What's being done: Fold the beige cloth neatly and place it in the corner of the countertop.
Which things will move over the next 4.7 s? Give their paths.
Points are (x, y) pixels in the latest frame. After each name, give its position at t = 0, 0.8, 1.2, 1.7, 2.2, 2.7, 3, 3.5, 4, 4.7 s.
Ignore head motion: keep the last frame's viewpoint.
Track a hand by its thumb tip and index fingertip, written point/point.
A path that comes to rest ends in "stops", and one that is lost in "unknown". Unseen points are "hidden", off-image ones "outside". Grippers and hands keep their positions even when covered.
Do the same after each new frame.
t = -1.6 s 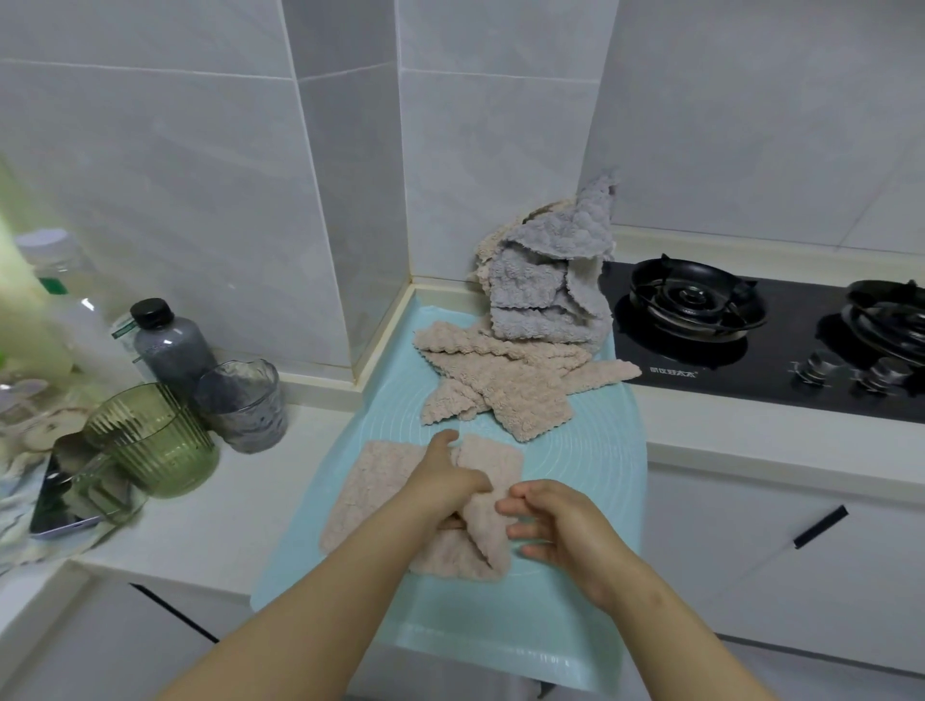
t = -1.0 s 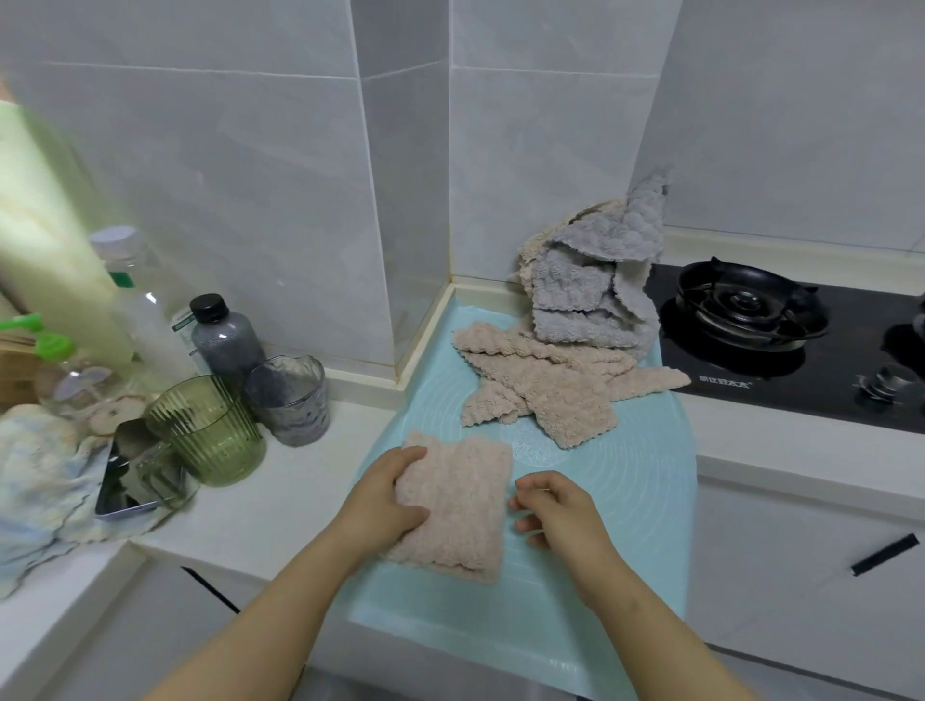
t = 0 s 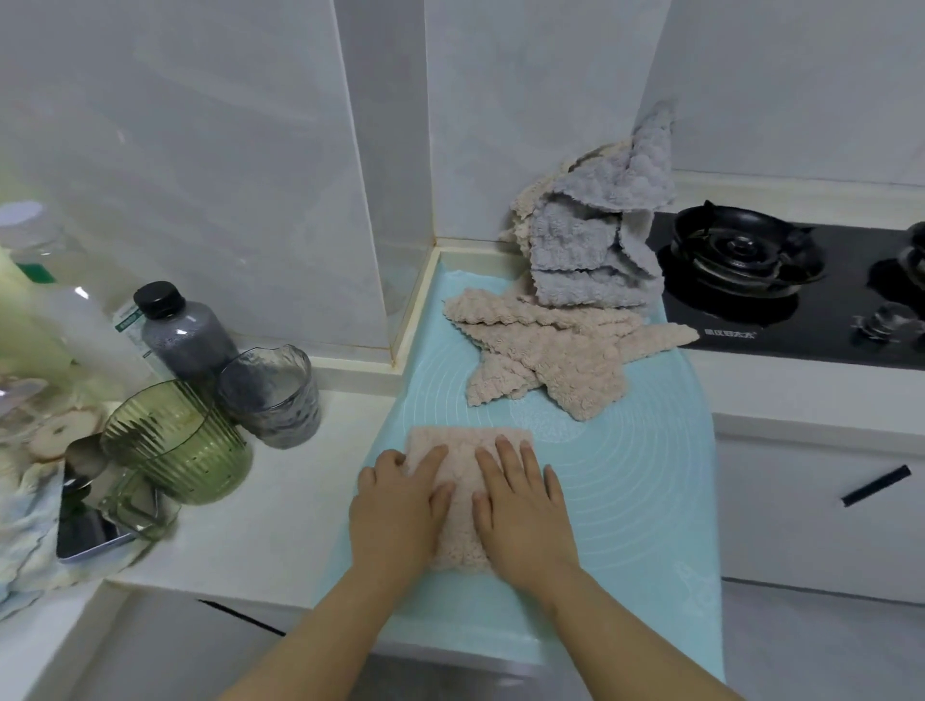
beige textured cloth: (461, 496) (614, 494) outside outside outside outside outside outside outside outside
left hand: (449, 485)/(440, 443) (586, 464)/(575, 453) outside outside outside outside outside outside outside outside
right hand: (489, 493)/(482, 436) (644, 501)/(638, 488) outside outside outside outside outside outside outside outside

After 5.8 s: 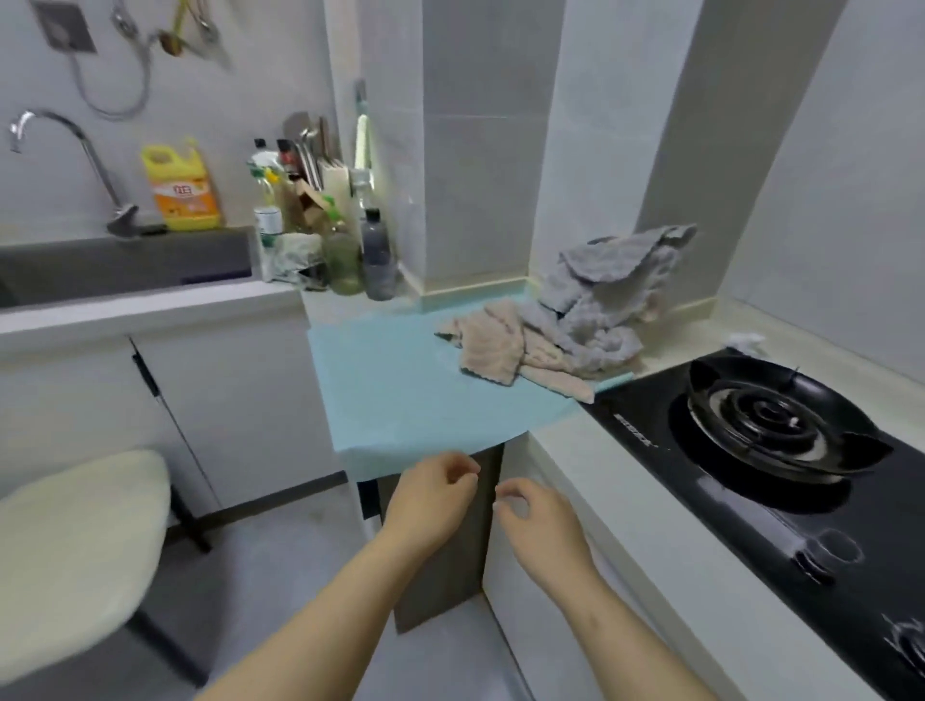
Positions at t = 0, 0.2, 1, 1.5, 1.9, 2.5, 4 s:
beige textured cloth: (490, 341) (490, 341) (488, 332) (431, 318) (386, 309) (366, 331) (371, 361)
left hand: (469, 466)/(481, 458) (441, 388)/(451, 384) (403, 345)/(411, 342) (382, 360)/(395, 337) (349, 333)/(347, 324) (335, 339)/(339, 340) (353, 337)/(368, 327)
right hand: (498, 495)/(492, 477) (470, 404)/(469, 390) (473, 360)/(476, 361) (405, 342)/(401, 349) (349, 335)/(357, 326) (382, 356)/(379, 350) (399, 347)/(403, 348)

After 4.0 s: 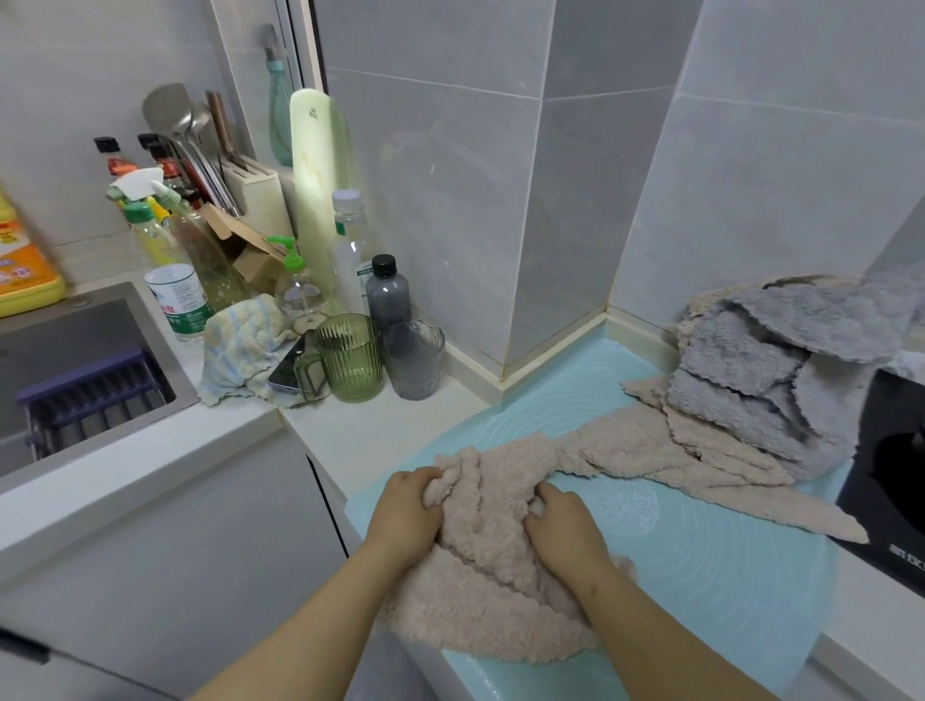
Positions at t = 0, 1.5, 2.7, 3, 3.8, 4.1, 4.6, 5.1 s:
beige textured cloth: (488, 546) (539, 506) outside (532, 660) (529, 584) (523, 582) (519, 578) (529, 542)
left hand: (437, 505)/(448, 471) (467, 557)/(457, 558) outside (393, 607)/(398, 619) (396, 508)/(403, 518) (402, 514)/(399, 494) (407, 495)/(407, 486) (422, 473)/(423, 445)
right hand: (525, 506)/(521, 497) (612, 571)/(596, 542) outside (677, 632)/(674, 615) (621, 508)/(610, 508) (609, 509)/(617, 490) (606, 515)/(615, 503) (613, 483)/(633, 483)

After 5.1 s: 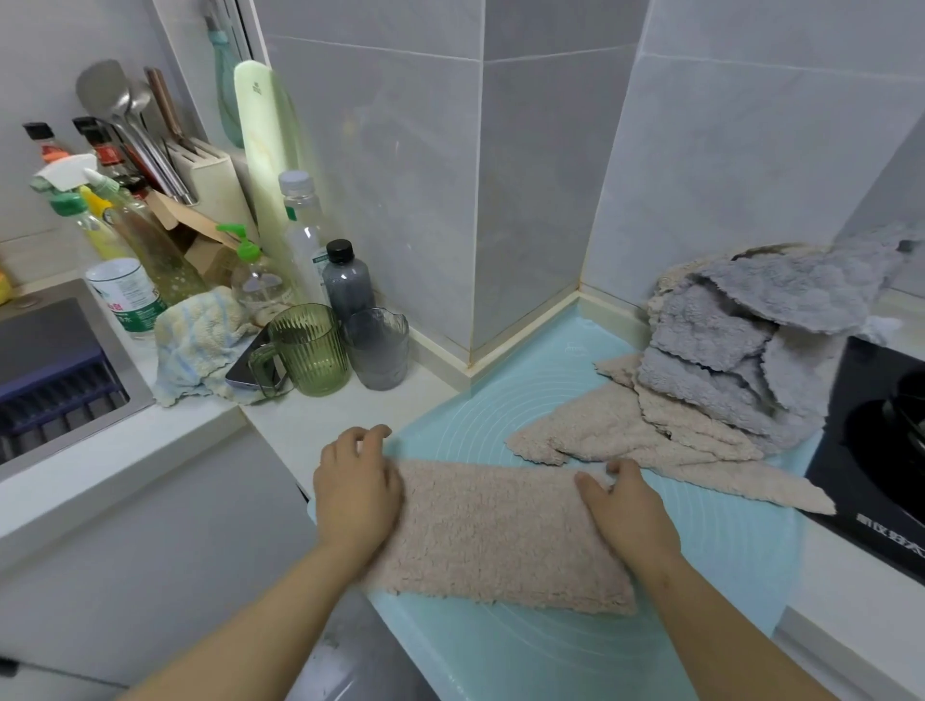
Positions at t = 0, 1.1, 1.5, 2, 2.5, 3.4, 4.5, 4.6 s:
beige textured cloth: (494, 532) (434, 531) (410, 519) (406, 522) (409, 524) (511, 513) hidden hidden
left hand: (385, 467)/(386, 438) (438, 465)/(423, 446) (388, 492)/(378, 497) (386, 497)/(383, 457) (390, 513)/(383, 504) (483, 477)/(492, 464) unknown
right hand: (581, 467)/(603, 465) (471, 465)/(449, 497) (461, 474)/(452, 483) (415, 519)/(426, 498) (412, 524)/(438, 465) (547, 500)/(544, 498) unknown

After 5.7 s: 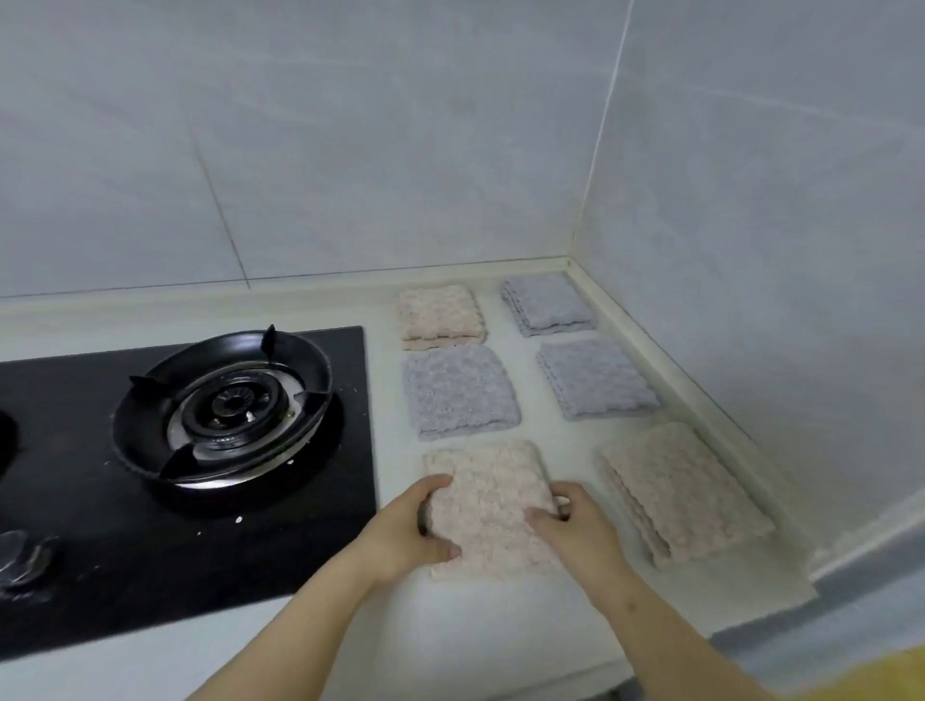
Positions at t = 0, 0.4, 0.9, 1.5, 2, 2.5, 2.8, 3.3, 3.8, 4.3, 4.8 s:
left hand: (465, 563)/(458, 483) (478, 496)/(477, 472) (559, 519)/(521, 468) (497, 493)/(471, 450) outside unknown
right hand: (526, 508)/(534, 494) (572, 484)/(571, 474) (619, 501)/(619, 456) (538, 484)/(533, 431) outside unknown

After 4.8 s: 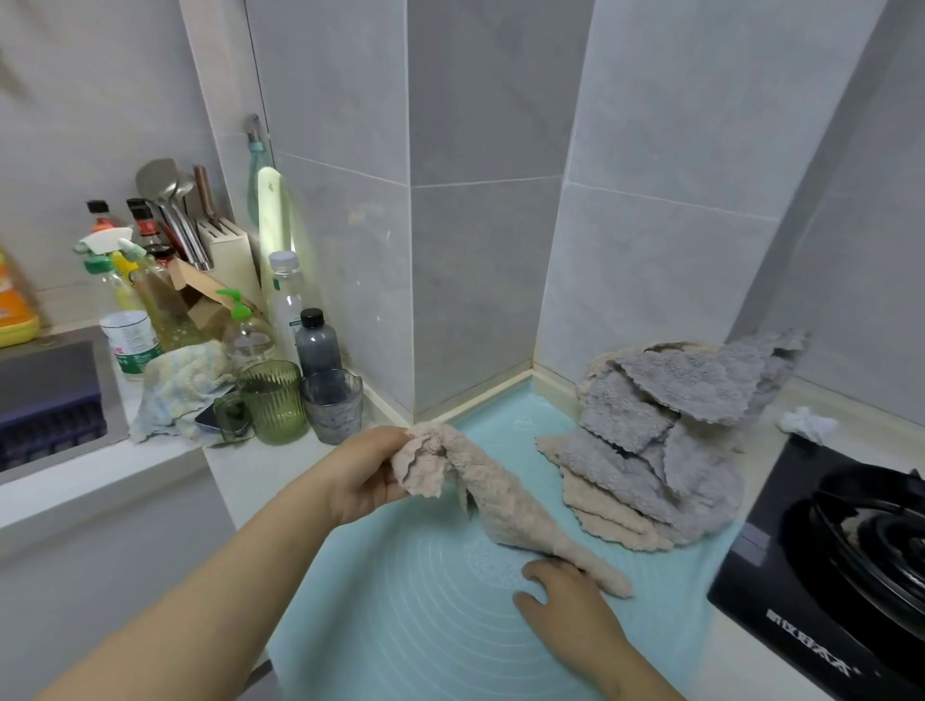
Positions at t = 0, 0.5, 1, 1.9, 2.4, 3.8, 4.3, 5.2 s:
beige textured cloth: (499, 499) (439, 498) (416, 492) (439, 470) (437, 505) (424, 594) (439, 598) (440, 598)
left hand: (419, 445)/(435, 445) (413, 434)/(429, 436) (426, 405)/(438, 410) (340, 386)/(355, 376) (347, 519)/(367, 520) (345, 512)/(341, 506) (340, 506)/(343, 485) (361, 652)/(348, 633)
right hand: (513, 581)/(518, 554) (410, 508)/(436, 437) (407, 505)/(421, 472) (518, 435)/(500, 434) (512, 544)/(492, 536) (502, 539)/(483, 535) (507, 514)/(507, 479) outside/(427, 680)

